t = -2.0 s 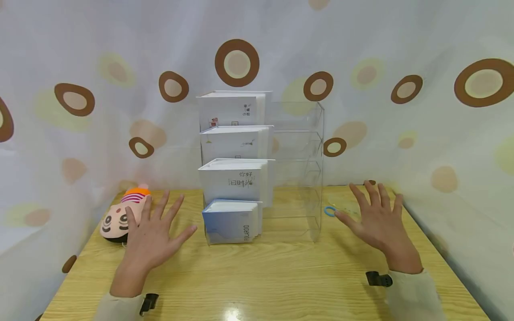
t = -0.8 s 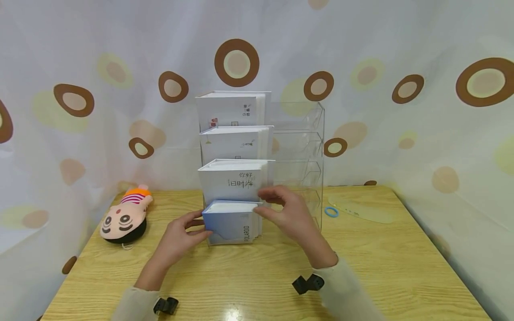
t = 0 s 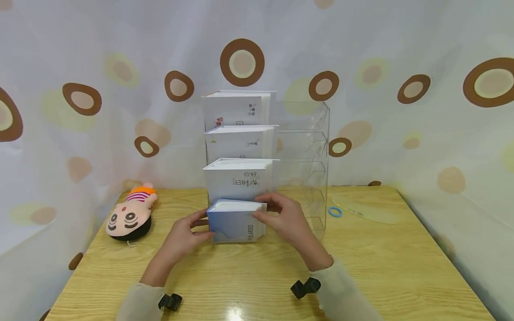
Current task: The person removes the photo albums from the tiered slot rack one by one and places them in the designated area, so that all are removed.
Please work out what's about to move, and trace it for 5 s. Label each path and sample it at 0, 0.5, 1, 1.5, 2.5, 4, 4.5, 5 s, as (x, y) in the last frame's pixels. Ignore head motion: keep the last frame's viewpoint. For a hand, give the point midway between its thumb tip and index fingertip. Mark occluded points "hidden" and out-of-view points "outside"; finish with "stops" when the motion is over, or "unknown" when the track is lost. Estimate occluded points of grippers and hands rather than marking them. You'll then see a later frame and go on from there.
blue Polaroid photo album: (237, 224) (237, 224) (237, 223) (237, 223) (239, 218) (246, 221) (239, 250) (230, 281)
right hand: (260, 207) (260, 207) (260, 208) (260, 207) (264, 202) (274, 204) (264, 227) (256, 248)

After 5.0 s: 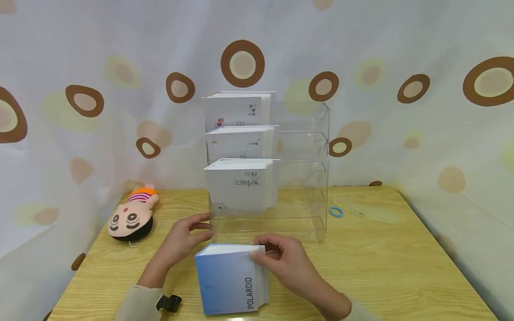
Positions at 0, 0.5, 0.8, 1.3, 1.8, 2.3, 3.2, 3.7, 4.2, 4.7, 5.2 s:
blue Polaroid photo album: (231, 281) (226, 293) (224, 295) (222, 297) (218, 300) stops
right hand: (257, 248) (251, 258) (250, 260) (247, 265) (244, 272) (245, 274) (243, 270) (244, 267) (244, 258) (249, 229) (261, 181)

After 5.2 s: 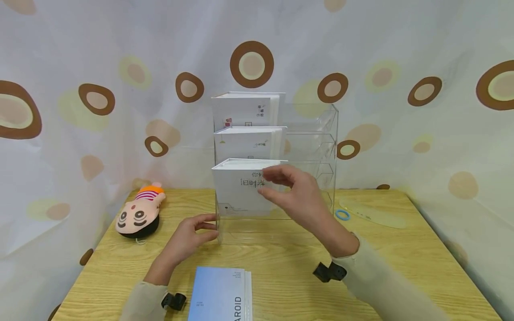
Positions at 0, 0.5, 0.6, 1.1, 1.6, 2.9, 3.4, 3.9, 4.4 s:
white album with black Chinese title: (248, 187) (248, 187) (248, 187) (248, 187) (249, 187) (250, 187) (250, 184) (252, 181) (257, 178)
right hand: (268, 182) (279, 157) (281, 156) (278, 163) (273, 168) (272, 168) (274, 164) (277, 161) (282, 158)

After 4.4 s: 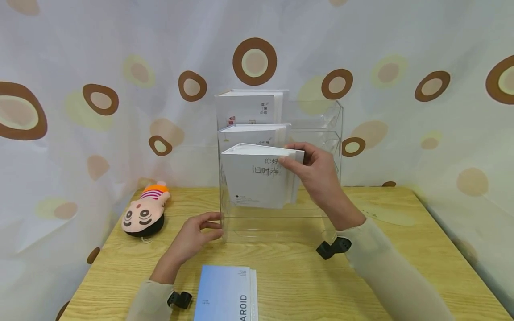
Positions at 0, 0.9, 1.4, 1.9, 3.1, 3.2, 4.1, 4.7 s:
white album with black Chinese title: (261, 177) (269, 196) (273, 217) (288, 240) (298, 281) (298, 285) (295, 288) (291, 289)
right hand: (286, 156) (295, 173) (299, 193) (314, 212) (321, 241) (320, 243) (313, 250) (310, 256)

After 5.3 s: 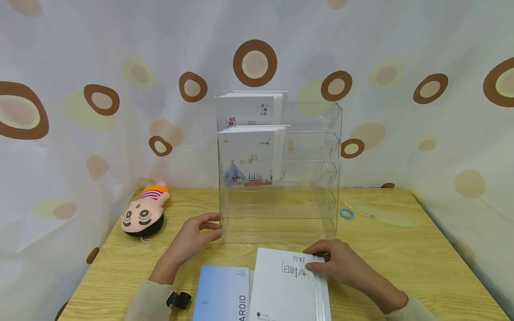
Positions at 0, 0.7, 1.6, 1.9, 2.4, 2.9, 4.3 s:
right hand: (308, 258) (310, 259) (310, 259) (309, 256) (305, 254) (301, 246) (295, 164)

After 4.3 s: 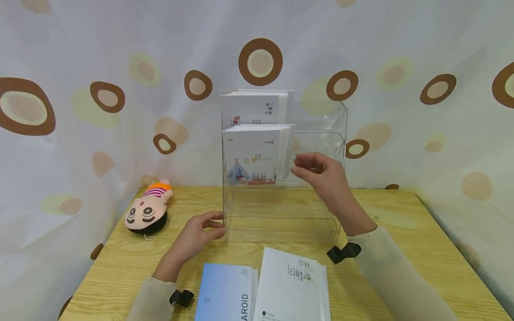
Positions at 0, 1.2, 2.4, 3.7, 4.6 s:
white album with tent illustration: (257, 155) (258, 156) (257, 156) (266, 148) (282, 159)
right hand: (299, 164) (288, 137) (277, 133) (288, 122) (305, 132)

